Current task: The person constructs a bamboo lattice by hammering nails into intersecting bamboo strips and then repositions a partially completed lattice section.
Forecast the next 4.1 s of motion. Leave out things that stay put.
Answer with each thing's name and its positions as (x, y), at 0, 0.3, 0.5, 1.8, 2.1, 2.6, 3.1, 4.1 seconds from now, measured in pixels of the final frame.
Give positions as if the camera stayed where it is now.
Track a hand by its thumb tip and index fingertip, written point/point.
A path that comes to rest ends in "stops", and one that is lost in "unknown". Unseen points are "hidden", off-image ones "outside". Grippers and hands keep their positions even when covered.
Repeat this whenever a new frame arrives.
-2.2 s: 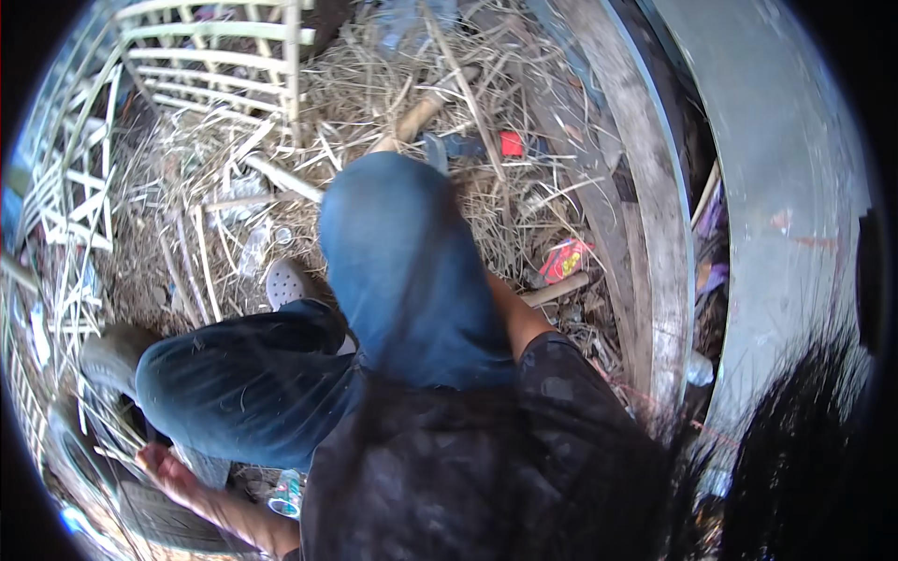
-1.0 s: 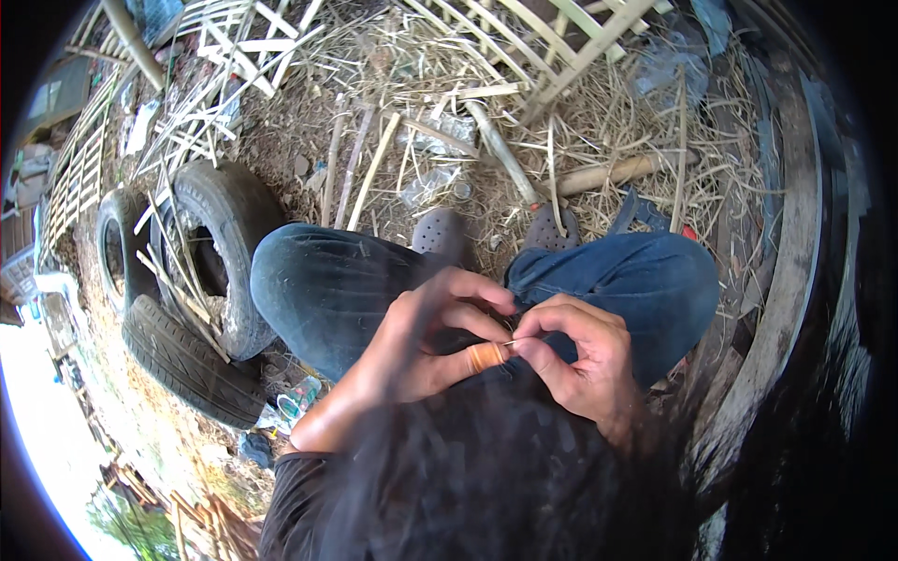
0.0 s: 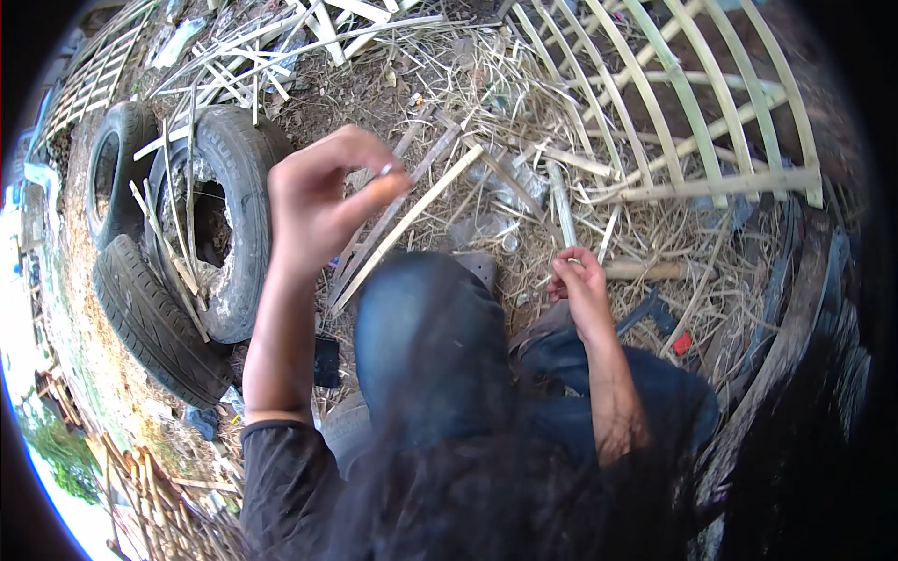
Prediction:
left hand: (407, 180)/(393, 179) (454, 168)/(449, 163) (465, 172)/(461, 168) (475, 158)/(469, 153) (478, 158)/(471, 152) (477, 159)/(469, 152) (481, 159)/(472, 155) (485, 153)/(473, 160)
right hand: (555, 262)/(559, 256) (519, 217)/(524, 216) (499, 191)/(503, 190) (483, 158)/(483, 154) (485, 159)/(486, 154) (478, 150)/(479, 147) (480, 150)/(483, 150) (571, 239)/(578, 232)

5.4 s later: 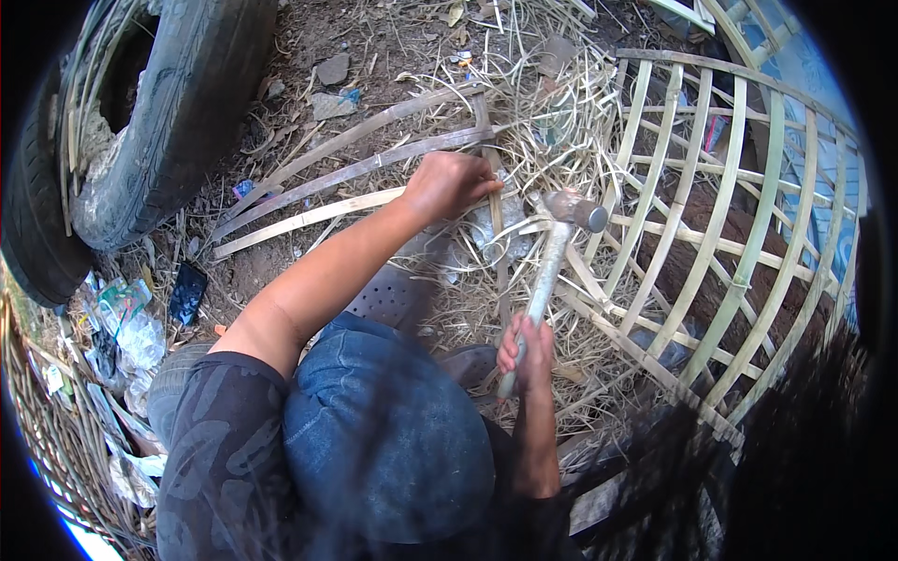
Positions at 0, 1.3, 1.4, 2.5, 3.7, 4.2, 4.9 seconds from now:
hammer with pale handle: (546, 276) (527, 238) (536, 244) (537, 244) (550, 244) (545, 236) (574, 324)
left hand: (499, 188)/(482, 182) (489, 182)/(480, 174) (489, 184)/(484, 175) (495, 185)/(488, 175) (498, 185)/(491, 176) (494, 185)/(491, 173) (495, 194)/(491, 165)
right hand: (518, 318)/(516, 327) (538, 297)/(561, 269) (538, 297)/(559, 269) (539, 299)/(564, 272) (549, 299)/(570, 270) (548, 293)/(572, 265) (530, 344)/(540, 338)

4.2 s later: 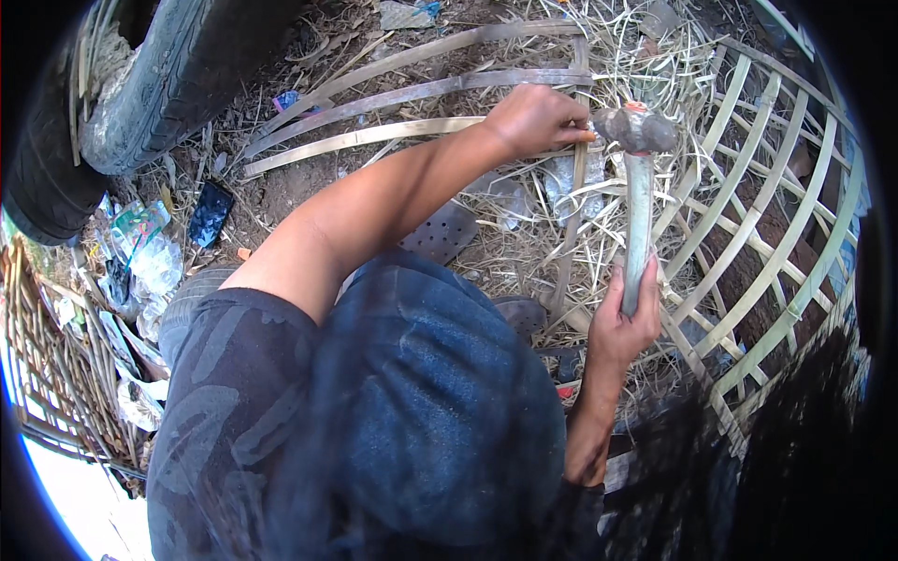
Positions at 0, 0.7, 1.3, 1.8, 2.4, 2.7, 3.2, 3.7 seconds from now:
hammer with pale handle: (640, 210) (635, 304) (601, 346) (601, 286) (618, 239) (611, 276) (602, 270) (624, 226)
left hand: (581, 137)/(579, 123) (582, 147)/(583, 115) (544, 144)/(509, 121) (544, 142)/(498, 124) (545, 142)/(513, 113) (562, 156)/(563, 108) (584, 140)/(575, 129) (585, 138)/(583, 126)
right hand: (623, 269)/(654, 246) (586, 314)/(597, 310) (573, 333)/(577, 332) (590, 296)/(563, 319) (624, 247)/(591, 279) (611, 292)/(576, 313) (604, 285)/(567, 306) (624, 237)/(593, 268)

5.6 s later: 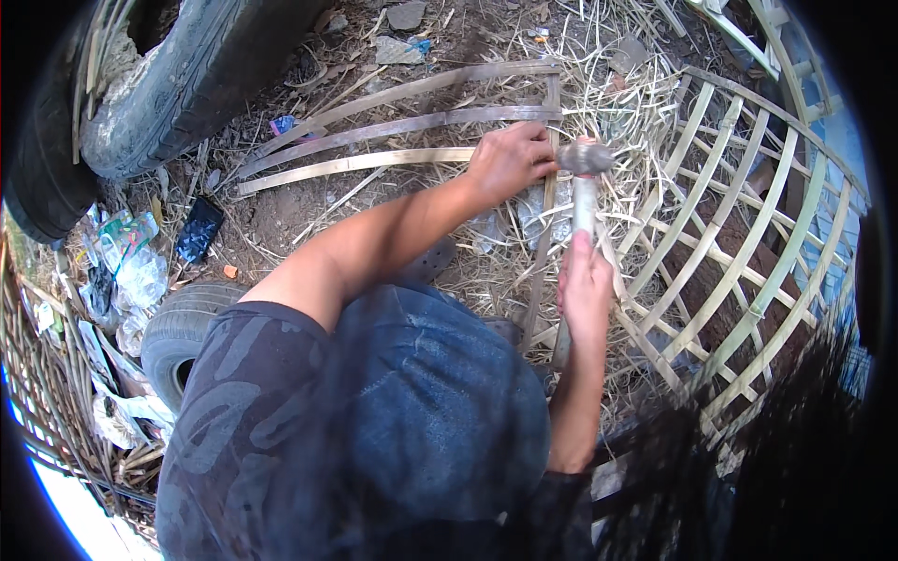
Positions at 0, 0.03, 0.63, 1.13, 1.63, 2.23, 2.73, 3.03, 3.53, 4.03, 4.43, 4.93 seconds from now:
hammer with pale handle: (582, 224) (580, 223) (578, 234) (598, 231) (598, 232) (585, 221) (596, 226) (592, 223) (591, 233) (588, 220) stops
right hand: (585, 235)/(566, 270) (583, 233)/(566, 267) (578, 247)/(561, 280) (593, 245)/(573, 280) (596, 246)/(574, 282) (584, 236)/(574, 265) (598, 242)/(578, 273) (591, 231)/(579, 266) (587, 248)/(571, 279) (590, 235)/(585, 265) stops

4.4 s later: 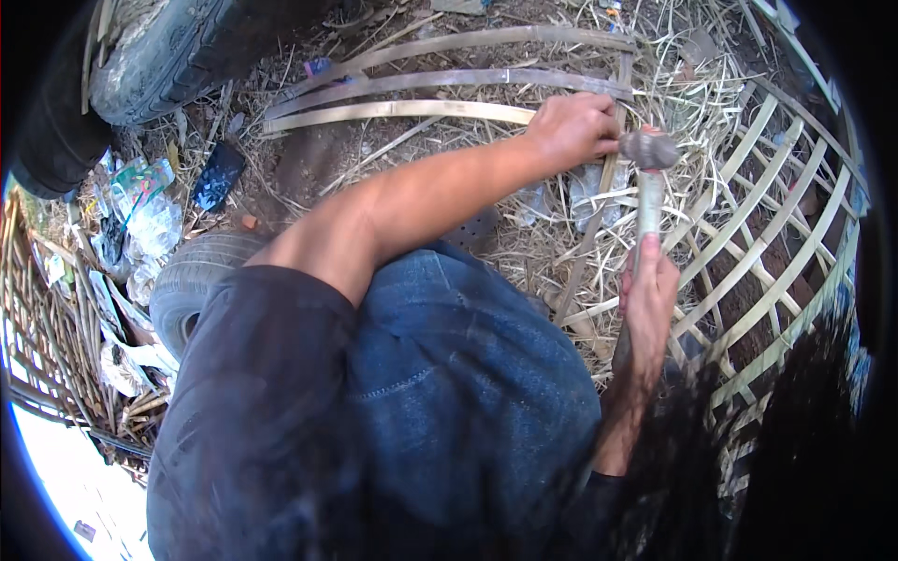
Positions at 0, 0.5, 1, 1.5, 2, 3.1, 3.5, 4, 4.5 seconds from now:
hammer with pale handle: (650, 217) (647, 216) (659, 226) (648, 255) (588, 297) (590, 306) (606, 286) stops
left hand: (614, 148)/(612, 134) (617, 151)/(612, 136) (616, 150)/(610, 137) (616, 152)/(604, 136) (596, 153)/(618, 115) (569, 193)/(620, 118) (592, 171)/(590, 116) (612, 152)/(582, 136) (596, 150)/(599, 126)
right hand: (654, 232)/(629, 264) (654, 230)/(631, 262) (657, 235)/(633, 269) (649, 264)/(628, 293) (588, 312)/(566, 335) (589, 322)/(564, 345) (606, 300)/(579, 322) (602, 297)/(571, 317) (605, 300)/(572, 319)

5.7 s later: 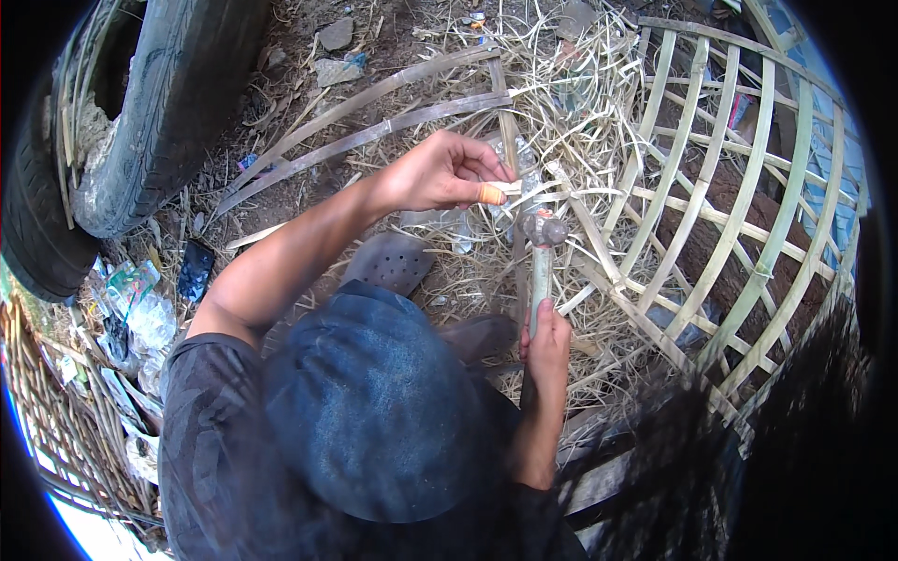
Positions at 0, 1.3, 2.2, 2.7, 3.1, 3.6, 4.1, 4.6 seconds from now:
hammer with pale handle: (542, 283) (538, 284) (538, 268) (547, 242) (544, 204) (544, 196) (548, 209) (543, 195)
pale yellow bamboo strip: (365, 201) (330, 173) (341, 193) (328, 192) (330, 193) (331, 192) stops
left hand: (502, 201)/(506, 184) (473, 164)/(474, 134) (473, 152)/(481, 127) (475, 150)/(484, 125) (480, 144)/(484, 125) stops
right hand: (547, 298)/(527, 325) (540, 299)/(523, 326) (543, 280)/(522, 310) (556, 253)/(526, 281) (552, 215)/(528, 248) (552, 211)/(531, 244) (554, 217)/(531, 255) (555, 207)/(537, 246)

